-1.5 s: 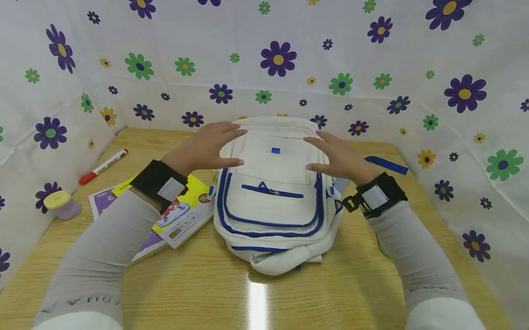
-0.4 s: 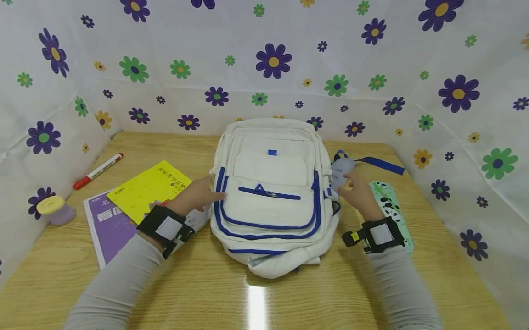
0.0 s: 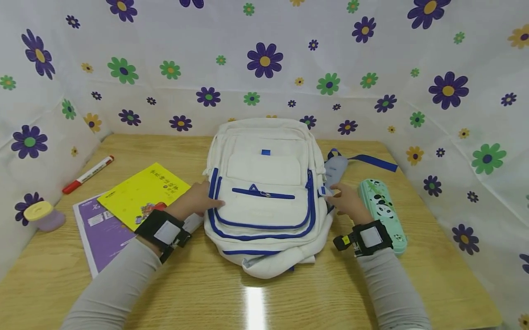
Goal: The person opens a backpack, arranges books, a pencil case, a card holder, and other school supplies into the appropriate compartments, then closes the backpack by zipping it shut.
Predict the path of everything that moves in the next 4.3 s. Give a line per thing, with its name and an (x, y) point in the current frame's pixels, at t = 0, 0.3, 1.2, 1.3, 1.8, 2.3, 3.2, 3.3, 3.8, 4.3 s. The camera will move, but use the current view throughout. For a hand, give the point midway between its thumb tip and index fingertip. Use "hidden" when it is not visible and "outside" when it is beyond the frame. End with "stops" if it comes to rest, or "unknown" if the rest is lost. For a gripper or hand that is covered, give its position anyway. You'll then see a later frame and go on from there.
left hand: (214, 193) (215, 193) (216, 187) (216, 187) (215, 183) (216, 179) (216, 177) (221, 180) (246, 217) (256, 231)
right hand: (316, 191) (315, 193) (315, 198) (314, 198) (312, 202) (311, 208) (308, 212) (309, 211) (312, 204) (312, 203)

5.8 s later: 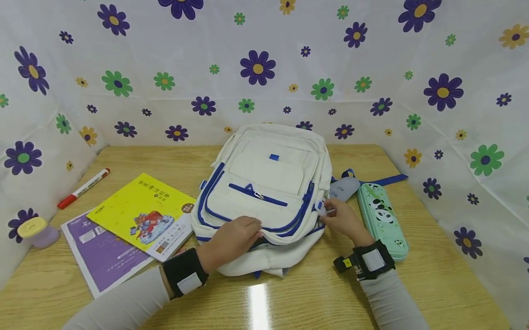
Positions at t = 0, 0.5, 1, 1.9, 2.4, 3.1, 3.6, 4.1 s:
left hand: (255, 227) (255, 231) (231, 241) (226, 213) (230, 196) (194, 186) (115, 206) (116, 209)
right hand: (310, 210) (310, 210) (309, 210) (299, 208) (264, 219) (270, 196) (275, 183) (279, 173)

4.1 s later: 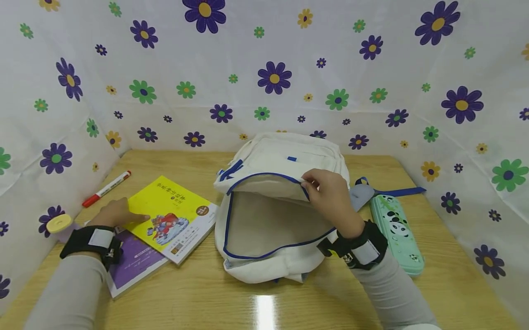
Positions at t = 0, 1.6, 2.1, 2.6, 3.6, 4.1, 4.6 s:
yellow book: (166, 217) hidden hidden (211, 221) (254, 195) (265, 195) (272, 194)
right hand: (293, 180) (297, 162) (297, 161) (297, 161) (297, 164) stops

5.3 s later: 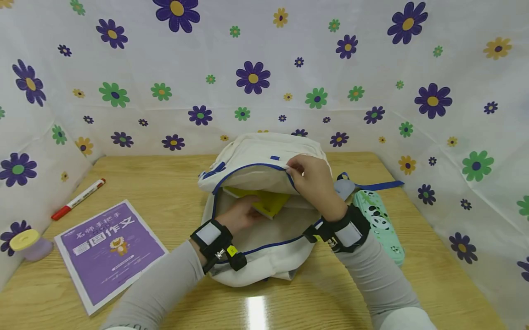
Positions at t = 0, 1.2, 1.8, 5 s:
yellow book: (264, 200) (254, 205) stops
left hand: (254, 195) (182, 205) (143, 188) (95, 225)

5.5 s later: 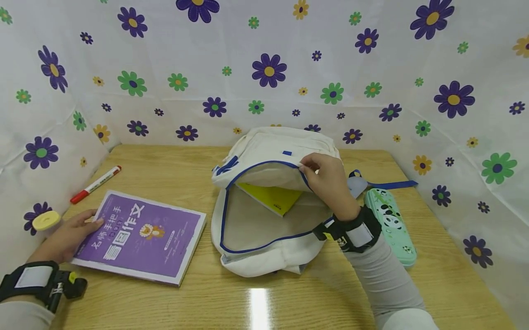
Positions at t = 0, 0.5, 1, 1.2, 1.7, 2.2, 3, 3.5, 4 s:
purple book: (165, 236) (190, 228) (214, 221) (229, 215) (245, 205) (261, 201) (275, 200) stops

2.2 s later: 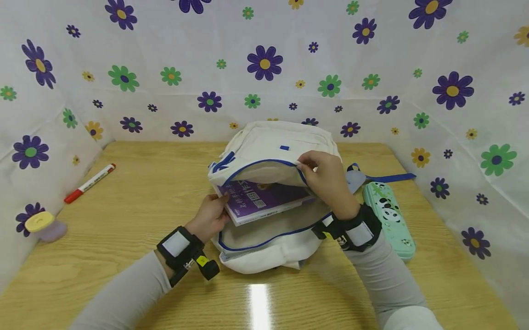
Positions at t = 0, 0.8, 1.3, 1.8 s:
purple book: (259, 198) (272, 196) stops
left hand: (221, 188) (243, 179) unknown

